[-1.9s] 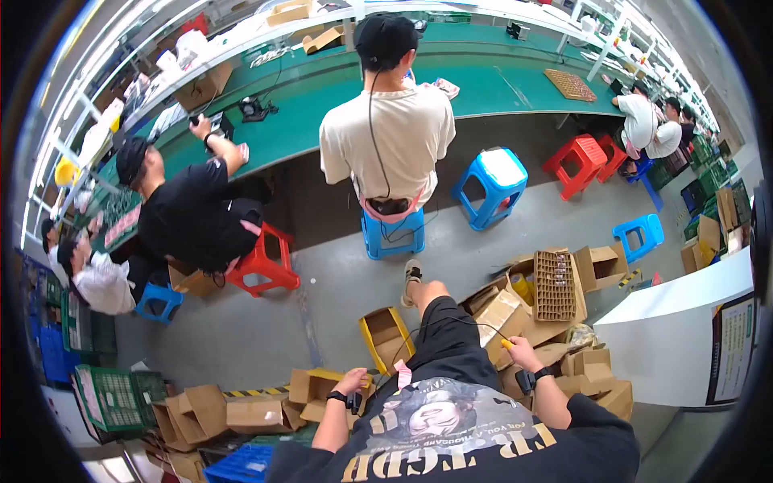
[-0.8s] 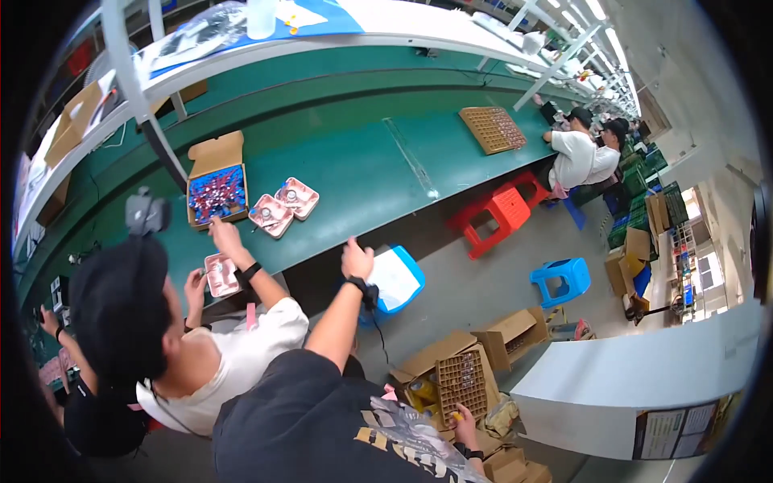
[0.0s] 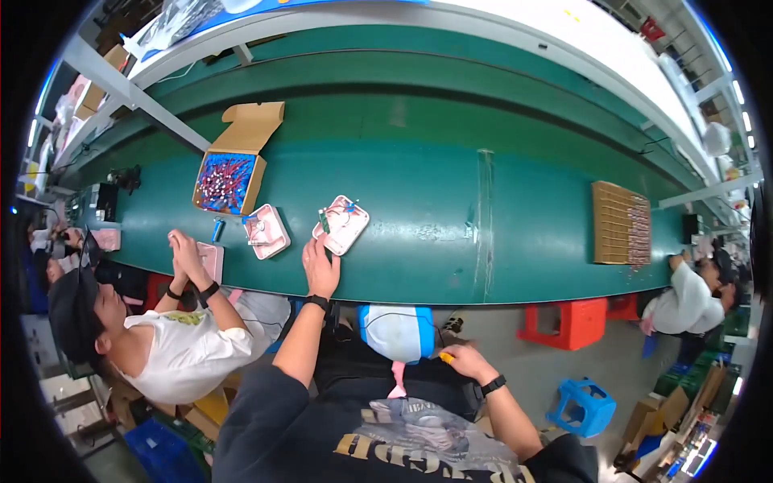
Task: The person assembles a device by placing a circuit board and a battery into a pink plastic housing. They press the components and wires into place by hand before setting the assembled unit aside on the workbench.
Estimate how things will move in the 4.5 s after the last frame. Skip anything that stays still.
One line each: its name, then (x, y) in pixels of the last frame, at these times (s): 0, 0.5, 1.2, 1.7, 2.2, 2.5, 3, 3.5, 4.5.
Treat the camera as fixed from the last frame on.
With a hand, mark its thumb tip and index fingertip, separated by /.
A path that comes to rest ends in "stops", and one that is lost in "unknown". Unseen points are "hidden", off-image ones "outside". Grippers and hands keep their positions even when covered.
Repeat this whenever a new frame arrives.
pink plastic housing: (342, 225) (361, 224) (379, 222) (389, 215) (385, 216) (381, 215) (379, 219) (367, 224) (377, 228)
green circuit board: (325, 222) (325, 222) (355, 225) (378, 205) (368, 207) (359, 204) (358, 194) (337, 207) (340, 205)
blue cylindrical battery: (351, 206) (351, 206) (384, 225) (409, 195) stops
left hand: (334, 248)/(320, 229) (333, 231)/(334, 211) (372, 197)/(369, 194) (378, 192)/(380, 194) (376, 196)/(382, 198) (377, 200)/(378, 191) (379, 222)/(376, 201) (381, 228)/(382, 211) (380, 228)/(382, 225)
right hand: (447, 350)/(442, 347) (431, 325)/(426, 321) (399, 210)/(399, 197) (420, 184)/(414, 171) (409, 205)/(398, 198) (406, 203)/(399, 196) (407, 195)/(405, 187) (407, 216)/(400, 210) (412, 219)/(398, 215)

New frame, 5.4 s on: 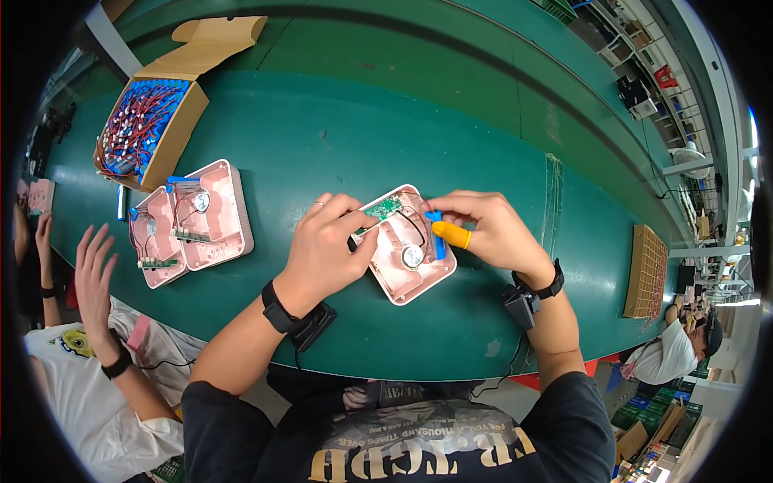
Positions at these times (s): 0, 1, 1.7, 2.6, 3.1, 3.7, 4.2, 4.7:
pink plastic housing: (405, 246) (403, 248) (408, 249) (404, 250) (400, 250) (401, 265) (413, 280) (419, 297)
green circuit board: (380, 211) (383, 211) hidden hidden (379, 215) (389, 227) (390, 245) hidden
blue cylindrical battery: (436, 234) (418, 227) (442, 240) (432, 251) (423, 246) (427, 267) (431, 288) (431, 288)
left hand: (371, 229)/(370, 224) (372, 230)/(371, 223) (389, 243)/(397, 208) (389, 227)/(394, 218) (371, 238)/(371, 227) (374, 249)/(377, 239) (379, 261)/(376, 259) (390, 277)/(386, 275)
right hand: (438, 231)/(426, 207) (421, 228)/(417, 210) (425, 208)/(424, 205) (417, 223)/(413, 211) (423, 229)/(411, 213) (412, 254)/(401, 235) (421, 259)/(409, 245) (431, 274)/(422, 262)

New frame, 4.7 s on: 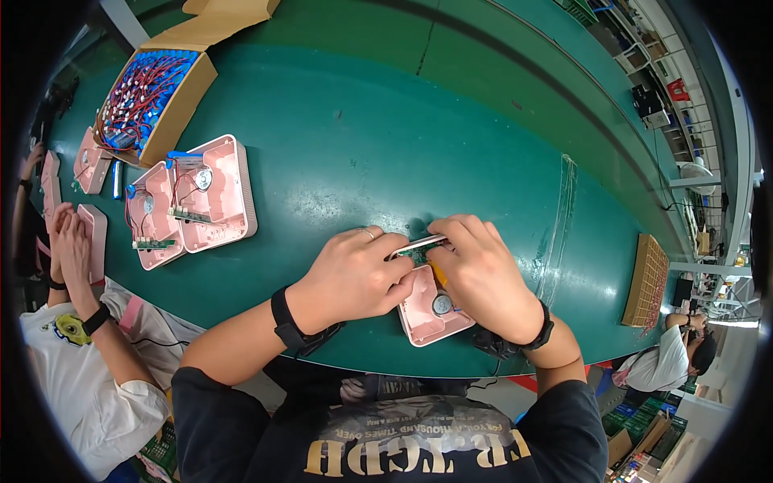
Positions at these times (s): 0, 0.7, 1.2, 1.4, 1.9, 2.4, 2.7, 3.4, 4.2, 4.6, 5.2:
pink plastic housing: (432, 293) (432, 296) (434, 295) (433, 293) (456, 267) (541, 83) (617, 162) stops
pink plastic housing: (213, 194) (213, 194) (213, 194) (213, 194) (213, 194) (211, 193) (282, 183) (371, 235) (390, 250) (407, 270) (410, 294)
green circuit board: hidden hidden hidden (421, 251) (406, 230) hidden hidden hidden hidden hidden hidden
green circuit board: (190, 215) (190, 215) (190, 215) (190, 215) (190, 215) (247, 212) (288, 211) (369, 210) (401, 225) (417, 217) (383, 267)
blue cylindrical battery: (455, 288) (455, 288) (455, 288) (455, 288) (472, 245) (574, 210) (640, 185) stops
blue cylindrical battery: (185, 156) (185, 156) (185, 156) (185, 156) (185, 156) (185, 156) (262, 132) (422, 195) hidden hidden hidden
left hand: (403, 270)/(400, 268) (402, 272)/(406, 268) (403, 270)/(408, 266) (402, 270)/(404, 266) (405, 251)/(401, 233) (250, 244)/(220, 215) (299, 252)/(278, 221) (348, 220)/(337, 203) (371, 215)/(368, 191) (372, 261)/(368, 222) (380, 277)/(384, 243)
right hand: (446, 270)/(438, 256) (444, 270)/(441, 259) (445, 267)/(441, 257) (457, 261)/(459, 242) (431, 290)/(465, 237) (516, 89)/(545, 82) (491, 106)/(510, 80) (420, 210)/(415, 186) (422, 233)/(417, 222) (443, 224)/(445, 214) (423, 259)/(413, 245)

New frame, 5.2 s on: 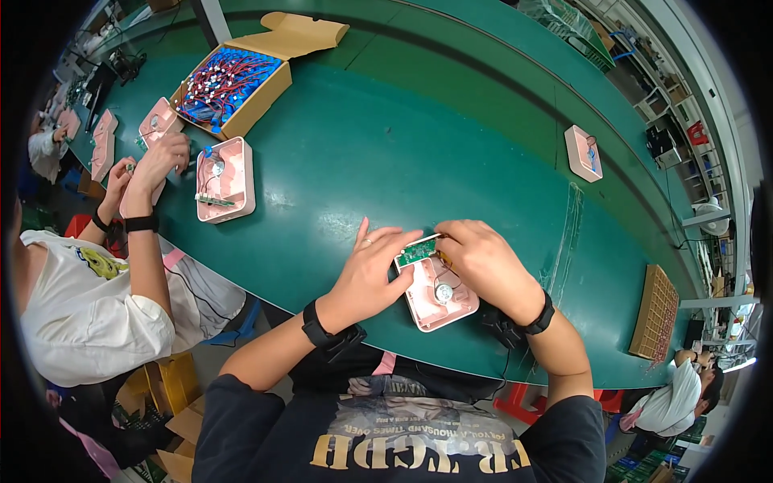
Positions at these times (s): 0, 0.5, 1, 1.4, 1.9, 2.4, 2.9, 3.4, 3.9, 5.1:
pink plastic housing: (436, 285) (438, 283) (439, 280) (439, 281) (435, 281) (435, 281) (434, 280) (450, 247) (537, 125) (580, 162)
pink plastic housing: (225, 180) (225, 180) (225, 180) (225, 180) (225, 180) (225, 180) (225, 180) (225, 180) (247, 178) (416, 230)
green circuit board: (417, 252) (422, 247) (415, 251) (415, 250) (412, 252) (414, 251) (412, 253) (430, 226) hidden hidden
green circuit board: (214, 200) (214, 200) (214, 200) (214, 200) (214, 200) (214, 200) (214, 200) (214, 200) hidden (415, 207)
blue cylindrical battery: hidden hidden (468, 240) (470, 249) (454, 258) (449, 262) (447, 259) (466, 232) (548, 128) (589, 166)
blue cylindrical battery: (208, 151) (208, 151) (208, 151) (208, 151) (208, 151) (208, 151) (208, 151) (208, 151) (237, 144) (453, 211)
left hand: (410, 270)/(418, 240) (411, 267)/(416, 256) (406, 270)/(408, 260) (406, 271)/(405, 262) (406, 270)/(407, 258) (407, 270)/(407, 258) (408, 270)/(408, 259) (349, 244)/(341, 220) (270, 221)/(254, 205) (405, 212)/(398, 203)
right hand: (449, 259)/(442, 245) (448, 253)/(440, 247) (466, 248)/(453, 230) (464, 254)/(461, 229) (454, 268)/(452, 243) (459, 269)/(448, 247) (449, 306)/(459, 263) (443, 292)/(476, 236) (520, 132)/(546, 134) (461, 216)/(452, 194)

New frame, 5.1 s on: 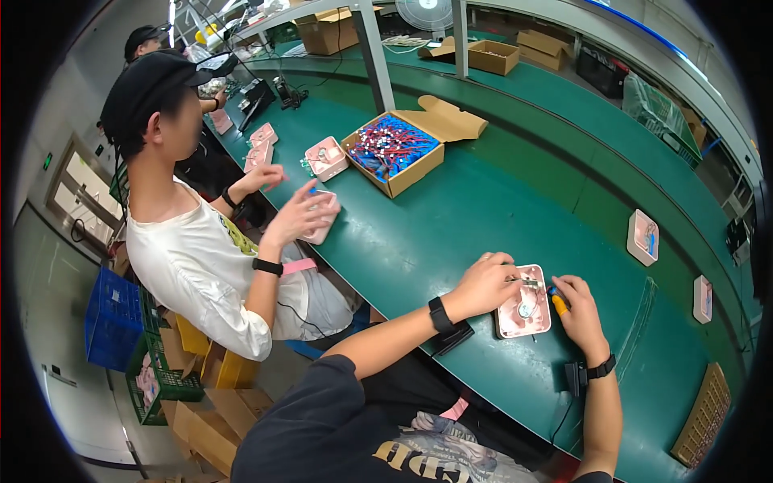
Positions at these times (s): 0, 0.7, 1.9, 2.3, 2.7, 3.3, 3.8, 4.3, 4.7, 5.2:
pink plastic housing: (523, 302) (521, 308) (529, 315) (518, 313) (524, 326) (524, 326) (525, 330) (526, 325) (528, 303) (528, 298)
green circuit board: (527, 283) (533, 293) (531, 292) (537, 273) (531, 292) (524, 296) (528, 300) (525, 298) (516, 278) (519, 269)
blue cylindrical battery: (554, 292) hidden hidden hidden hidden (560, 264) (560, 264) (560, 264) (551, 263) (545, 257)
left hand: (518, 287)/(513, 279) (526, 288)/(525, 289) (521, 297)/(534, 272) (510, 293)/(522, 263) (514, 313)/(527, 276) (513, 321)/(523, 293) (513, 320)/(520, 314) (512, 317)/(516, 311) (508, 296)/(506, 292) (507, 287)/(506, 284)
right hand: (559, 299)/(556, 279) (541, 313)/(538, 295) (552, 307)/(551, 295) (548, 300)/(550, 283) (544, 313)/(546, 299) (541, 321)/(543, 307) (540, 323)/(538, 314) (559, 316)/(553, 298) (561, 307)/(557, 292) (538, 317)/(534, 312)

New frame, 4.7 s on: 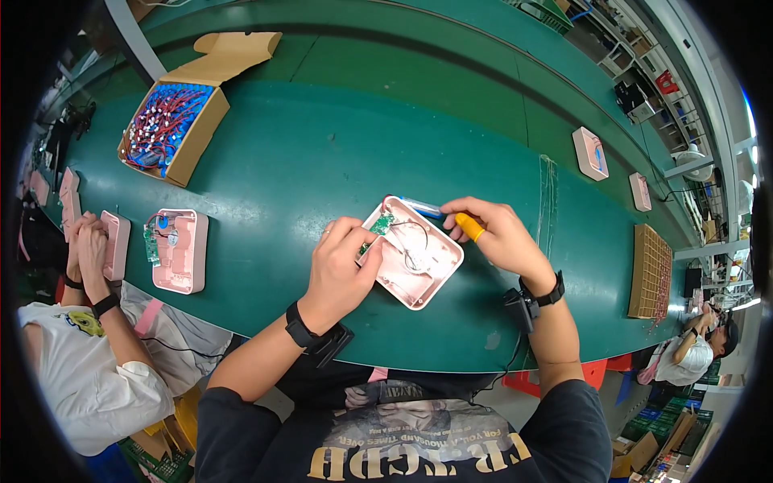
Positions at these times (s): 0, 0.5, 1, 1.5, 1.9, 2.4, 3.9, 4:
green circuit board: (378, 229) (377, 215) (375, 214) (379, 225) (386, 235) stops
blue cylindrical battery: (424, 209) (409, 203) (409, 203) (409, 203) (409, 203) (444, 206) (419, 266) (418, 262)
right hand: (456, 233)/(442, 215) (430, 252)/(421, 246) (447, 240)/(439, 225) (414, 261)/(410, 240) (444, 217)/(429, 198) (443, 209)/(427, 190) (431, 260)/(417, 232) (432, 258)/(417, 231)

